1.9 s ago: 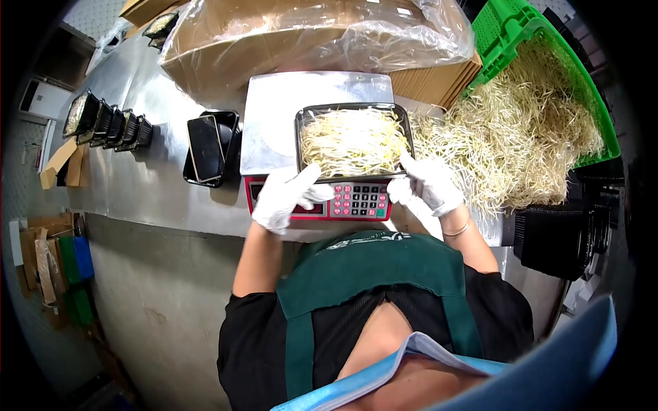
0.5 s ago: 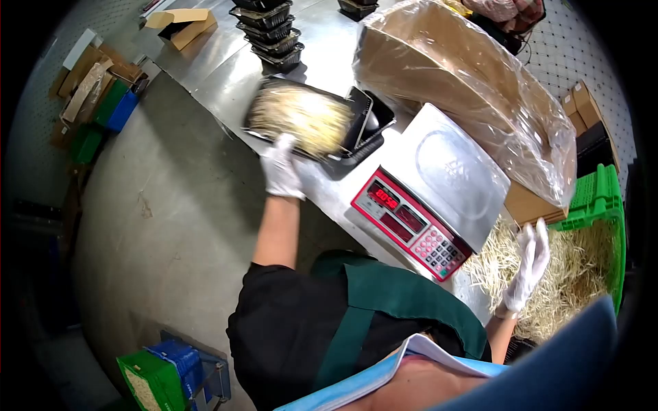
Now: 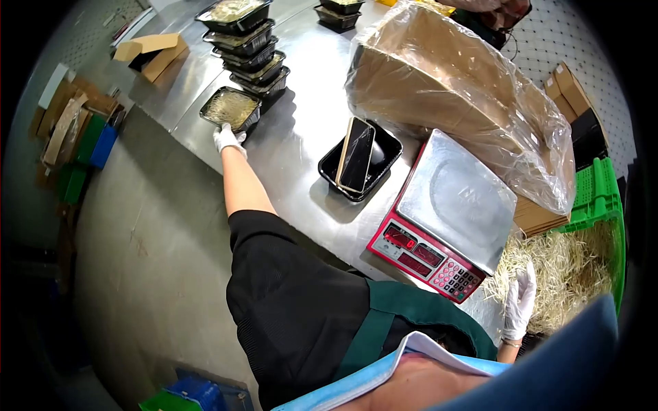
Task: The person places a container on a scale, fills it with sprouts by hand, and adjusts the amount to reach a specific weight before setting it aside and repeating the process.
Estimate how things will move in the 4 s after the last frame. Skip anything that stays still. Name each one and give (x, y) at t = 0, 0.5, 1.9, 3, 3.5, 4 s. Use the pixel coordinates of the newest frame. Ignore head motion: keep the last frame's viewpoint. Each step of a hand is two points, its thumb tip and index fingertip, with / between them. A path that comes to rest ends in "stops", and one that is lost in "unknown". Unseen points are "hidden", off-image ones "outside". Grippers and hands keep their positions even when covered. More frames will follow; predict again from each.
black plastic tray: hidden hidden (514, 286) (501, 230) stops
handful of bean sprouts: hidden hidden (524, 278) (494, 229) stops
left hand: (227, 121)/(218, 124) (363, 177)/(338, 130) (525, 276)/(519, 255) (499, 271)/(504, 238) (523, 257)/(514, 216) (502, 278)/(512, 253)
right hand: (516, 284)/(531, 265) (562, 365)/(566, 368) (543, 299)/(544, 284) (525, 294)/(535, 279) (524, 269)/(534, 253) (523, 296)/(533, 280)

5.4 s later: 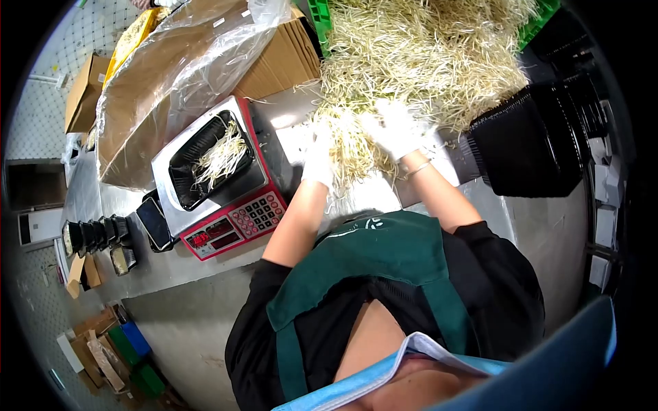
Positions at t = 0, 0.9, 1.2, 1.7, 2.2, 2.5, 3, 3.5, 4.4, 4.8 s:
black plastic tray: (211, 160) (211, 160) (211, 160) (211, 160) (211, 160) (211, 160) (260, 158) (227, 178) (219, 177) (214, 149)
handful of bean sprouts: (352, 147) (364, 140) (362, 125) (348, 154) (331, 135) (334, 138) (284, 130) (262, 148) (230, 177) (225, 141)
left hand: (328, 121)/(319, 117) (347, 152)/(349, 110) (323, 146)/(324, 116) (333, 211)/(324, 192) (309, 218)/(303, 207) (178, 205)/(160, 195) (243, 166)/(223, 122) (225, 188)/(205, 160) (219, 199)/(190, 162) (222, 156)/(187, 125)
right hand: (363, 121)/(381, 101) (373, 150)/(368, 101) (404, 119)/(386, 87) (361, 144)/(368, 96) (322, 156)/(339, 103) (337, 155)/(337, 115) (281, 141)/(234, 103) (211, 216)/(221, 186) (212, 179)/(206, 164) (338, 51)/(348, 29)

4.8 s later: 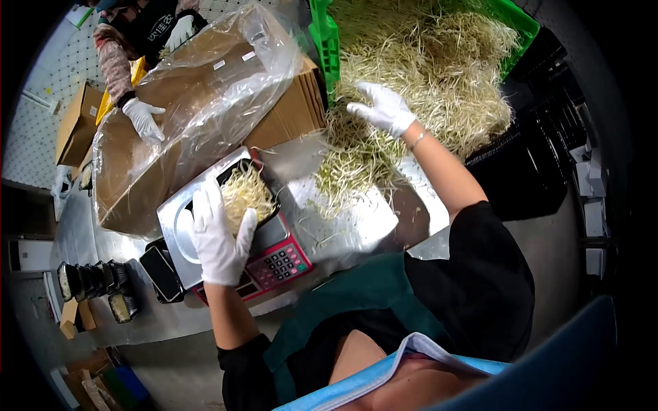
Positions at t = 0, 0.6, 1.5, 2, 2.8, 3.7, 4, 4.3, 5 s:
black plastic tray: (234, 203) (232, 208) (232, 208) (232, 208) (232, 208) (237, 199) (248, 223) (229, 237) (249, 220)
green plastic crate: (422, 41) (411, 30) (414, 45) stops
handful of bean sprouts: (245, 195) (233, 206) (233, 206) (233, 206) (233, 206) (237, 198) hidden hidden hidden
large clump of bean sprouts: hidden hidden (371, 125) (340, 172) (347, 159) (324, 189) hidden hidden hidden
handful of bean sprouts: hidden hidden hidden hidden hidden (344, 154) (228, 224) (220, 241) (245, 220)
left hand: (250, 213)/(212, 180) (360, 103)/(360, 107) (366, 147)/(373, 144) (331, 216)/(317, 206) (351, 192)/(339, 141) (205, 231)/(183, 209) (200, 262)/(183, 230) (218, 244)/(181, 214) (262, 245)/(218, 198)
right hand: (349, 105)/(356, 80) (329, 68)/(334, 63) (332, 126)/(354, 126) (370, 167)/(374, 141) (385, 168)/(369, 131) (359, 166)/(349, 140) (256, 214)/(224, 189) (248, 239)/(220, 212) (271, 201)/(245, 176)

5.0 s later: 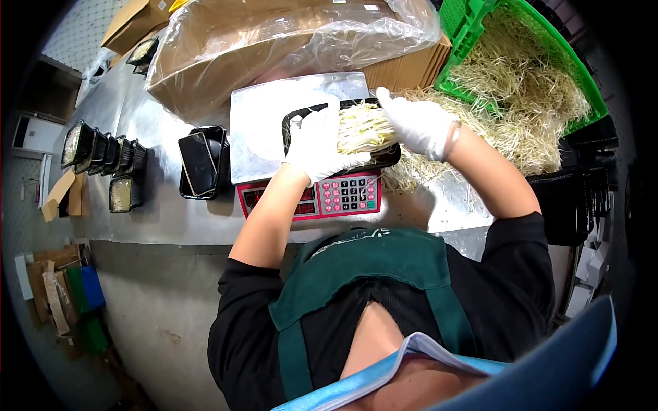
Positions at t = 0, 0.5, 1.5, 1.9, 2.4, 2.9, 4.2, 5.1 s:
black plastic tray: (341, 139) (344, 139) (327, 147) (285, 173) (346, 136) (344, 133) (344, 150) (346, 146)
left hand: (367, 160)/(334, 99) (350, 150)/(343, 93) (345, 172)/(332, 128) (302, 194)/(270, 138) (357, 159)/(335, 93) (360, 144)/(342, 99) (360, 163)/(339, 109) (317, 151)/(305, 106)
right hand: (398, 123)/(383, 90) (427, 180)/(427, 140) (328, 155)/(322, 130) (286, 113)/(277, 112) (408, 128)/(412, 97) (414, 192)/(423, 155) (367, 147)/(354, 107) (443, 157)/(438, 148)

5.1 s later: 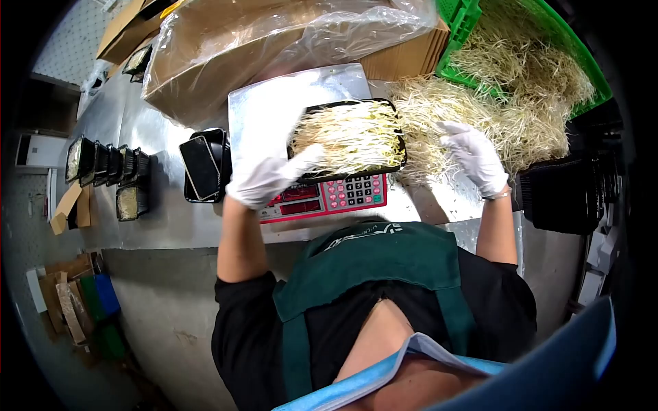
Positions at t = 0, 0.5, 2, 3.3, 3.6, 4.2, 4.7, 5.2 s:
black plastic tray: (347, 141) (337, 143) (331, 135) (330, 119) (325, 119) (303, 144) (328, 127) (333, 129)
clear plastic lid: hidden hidden hidden hidden outside (243, 206) (316, 133) (325, 124)
left hand: (316, 149)/(300, 104) (370, 162)/(360, 115) (354, 154)/(333, 98) (355, 139)/(322, 83) (356, 151)/(315, 81) (232, 146)/(236, 118) (277, 102)/(269, 92) (288, 105)/(273, 93)
right hand: (448, 147)/(442, 138) (345, 155)/(344, 117) (337, 126)/(341, 90) outside outside (351, 148)/(355, 78) (359, 69)/(360, 67) (368, 96)/(361, 92)

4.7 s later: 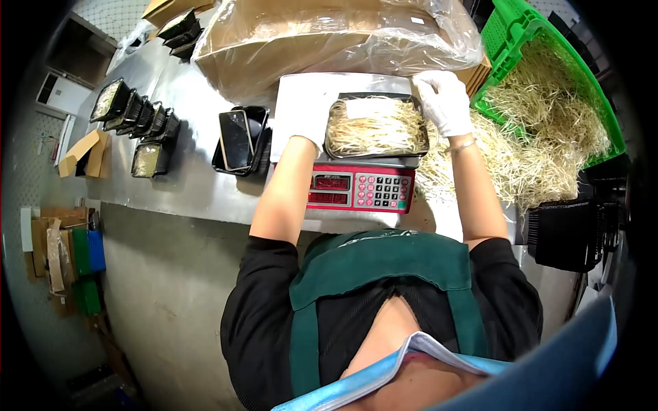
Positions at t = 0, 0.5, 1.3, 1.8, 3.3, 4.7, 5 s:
black plastic tray: (376, 126) (377, 131) (370, 121) (329, 129) (152, 145) stops
black plastic tray: hidden hidden hidden hidden (576, 165) (390, 131) (376, 127)
clear plastic lid: (376, 124) (378, 129) (367, 116) (317, 129) (148, 143) stops
handful of bean sprouts: hidden hidden hidden hidden hidden (395, 136) (377, 132)
left hand: (332, 94)/(325, 83) (340, 99)/(326, 86) (354, 160)/(363, 175) (362, 146)/(371, 159) (436, 155)/(424, 111) (348, 139)/(349, 124) (337, 138)/(338, 127)
right hand: (414, 82)/(415, 81) (412, 109)/(406, 105) (414, 113)/(431, 103) (335, 82)/(349, 62) (560, 205)/(562, 193) (448, 116)/(461, 100) (443, 158)/(459, 114)

